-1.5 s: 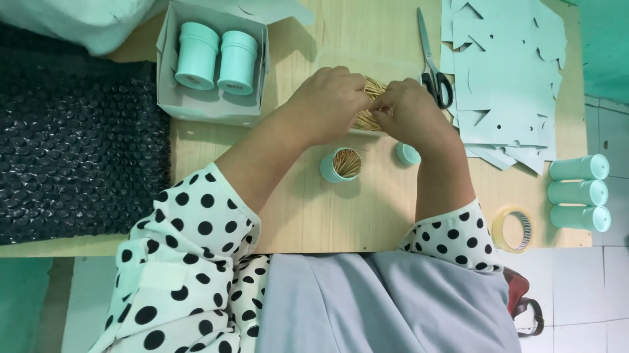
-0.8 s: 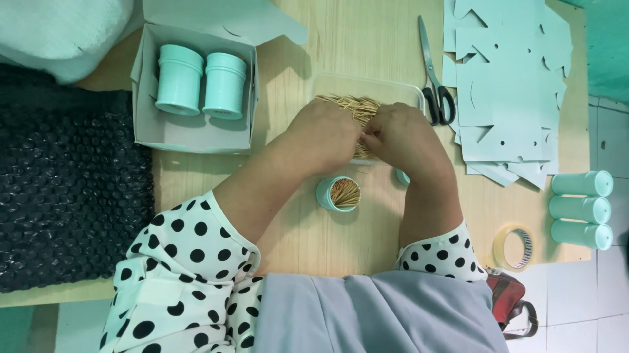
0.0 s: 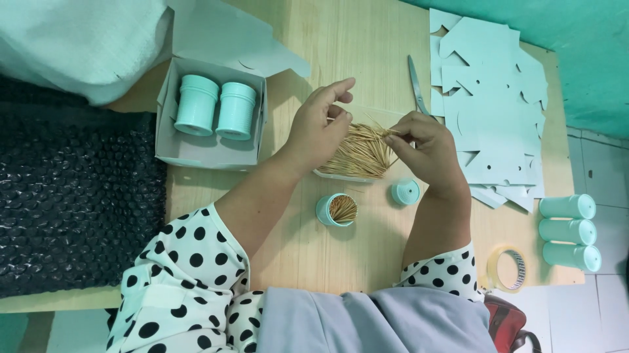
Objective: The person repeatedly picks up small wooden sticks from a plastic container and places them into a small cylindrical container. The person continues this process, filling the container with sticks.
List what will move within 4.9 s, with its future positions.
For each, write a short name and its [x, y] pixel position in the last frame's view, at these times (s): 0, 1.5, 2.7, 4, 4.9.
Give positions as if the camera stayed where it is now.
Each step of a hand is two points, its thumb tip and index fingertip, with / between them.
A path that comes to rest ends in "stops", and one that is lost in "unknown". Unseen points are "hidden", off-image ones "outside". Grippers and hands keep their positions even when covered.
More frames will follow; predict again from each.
small bunch of wooden toothpicks: [387, 132] [367, 132] [355, 232] [345, 212] hidden
left hand: [344, 115]/[351, 83] [372, 129]/[377, 132] [355, 239]/[361, 242] [324, 199]/[341, 201] [334, 203]/[347, 208]
right hand: [388, 137]/[385, 134] [369, 169]/[391, 111] [329, 255]/[356, 212] [349, 209]/[349, 208] [370, 201]/[350, 196]

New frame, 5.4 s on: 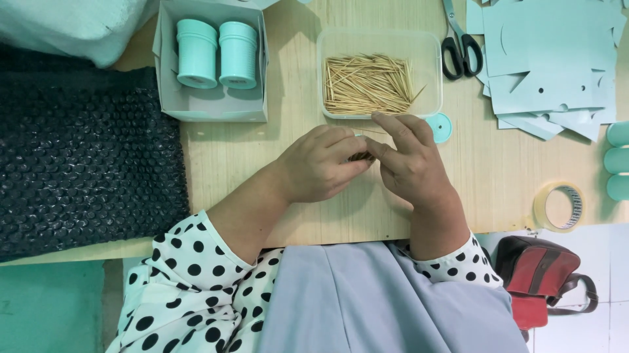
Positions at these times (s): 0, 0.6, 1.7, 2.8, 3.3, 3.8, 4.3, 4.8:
small bunch of wooden toothpicks: hidden hidden hidden [373, 67] [384, 85] [390, 108] [363, 149] hidden
left hand: [364, 159]/[358, 163] [353, 125]/[369, 124] [358, 91]/[342, 99] [376, 57]/[379, 65] [383, 85]/[390, 90] [386, 115]/[396, 111] [373, 145]/[377, 144] [333, 140]/[353, 139]
right hand: [390, 141]/[364, 141] [405, 100]/[398, 98] [374, 90]/[383, 88] [380, 81]/[387, 71] [360, 117]/[391, 54] [390, 121]/[407, 76] [379, 140]/[380, 139] [363, 146]/[362, 142]

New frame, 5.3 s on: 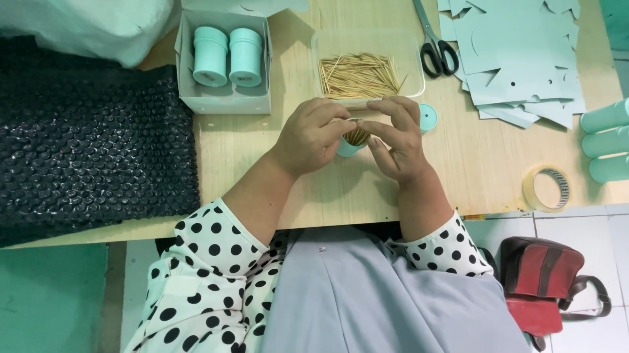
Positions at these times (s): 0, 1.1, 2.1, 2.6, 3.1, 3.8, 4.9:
left hand: [336, 121]/[353, 127] [334, 114]/[343, 123] [327, 115]/[339, 117] [341, 83]/[355, 89] [348, 63]/[344, 71] [347, 57]/[341, 71] [363, 36]/[368, 37]
right hand: [371, 138]/[358, 125] [379, 123]/[378, 119] [383, 123]/[387, 130] [418, 104]/[418, 111] [381, 84]/[385, 83] [371, 91]/[379, 89] [352, 77]/outside

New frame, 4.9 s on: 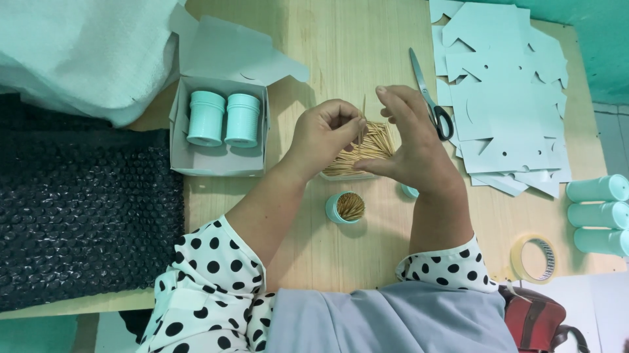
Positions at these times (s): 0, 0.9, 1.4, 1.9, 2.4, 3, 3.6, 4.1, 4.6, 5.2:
small bunch of wooden toothpicks: [362, 123] [376, 129] [361, 194] [346, 204] hidden hidden hidden hidden hidden hidden
left hand: [361, 122]/[366, 123] [370, 138]/[377, 136] [354, 188]/[369, 188] [332, 186]/[346, 191] [328, 183]/[338, 193] [341, 188]/[340, 194] [351, 143]/[351, 150] [342, 148]/[334, 159] [342, 124]/[351, 124] [360, 117]/[361, 91]
right hand: [348, 161]/[377, 85] [374, 135]/[380, 110] [369, 182]/[371, 180] [352, 194]/[355, 195] [365, 201]/[355, 189] [374, 194]/[353, 194] [374, 145]/[385, 153] [358, 154]/[367, 150] [359, 147]/[371, 142] [399, 136]/[394, 136]

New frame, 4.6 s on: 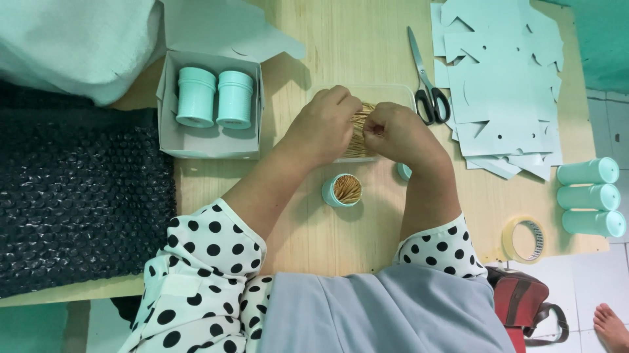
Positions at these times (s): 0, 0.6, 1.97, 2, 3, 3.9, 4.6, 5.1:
small bunch of wooden toothpicks: hidden [395, 113] [382, 122] [381, 122] [385, 144] [362, 188] [344, 196] hidden
left hand: [343, 113]/[352, 113] [364, 106]/[364, 78] [382, 125]/[384, 126] [381, 125]/[384, 125] [384, 145]/[385, 143] [361, 193]/[365, 186] [338, 192]/[339, 188] [308, 174]/[304, 181]
right hand: [359, 136]/[371, 131] [402, 126]/[397, 125] [385, 128]/[387, 122] [383, 129]/[386, 122] [362, 160]/[388, 116] [366, 187]/[364, 185] [347, 189]/[349, 189] [346, 214]/[342, 185]

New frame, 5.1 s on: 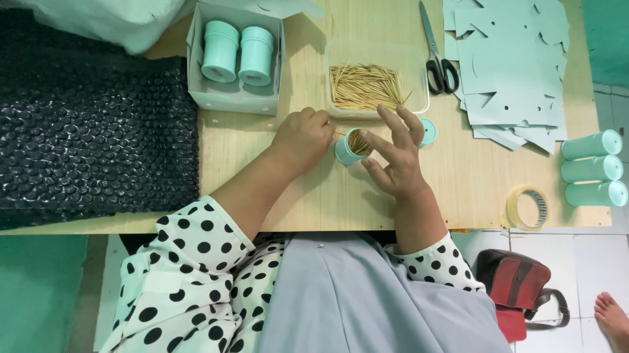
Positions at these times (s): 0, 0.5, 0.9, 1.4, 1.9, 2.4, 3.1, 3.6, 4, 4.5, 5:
small bunch of wooden toothpicks: hidden hidden hidden hidden hidden hidden hidden [388, 84] [399, 74] [404, 80] [399, 52]
left hand: [325, 127]/[320, 135] [324, 126]/[320, 134] [323, 128]/[320, 137] [325, 129]/[320, 140] [331, 128]/[326, 138] [319, 127]/[315, 132] [354, 81]/[354, 90] [372, 46]/[380, 45] [365, 54]/[386, 39] [389, 57]/[392, 59] [401, 60]/[401, 50]
right hand: [362, 158]/[359, 131] [356, 166]/[362, 130] [350, 166]/[358, 129] [341, 175]/[347, 134] [352, 166]/[359, 125] [389, 95]/[388, 85] [383, 106]/[392, 107] [386, 87]/[390, 86] [393, 78]/[394, 77] [396, 85]/[400, 82] [395, 67]/[395, 70]

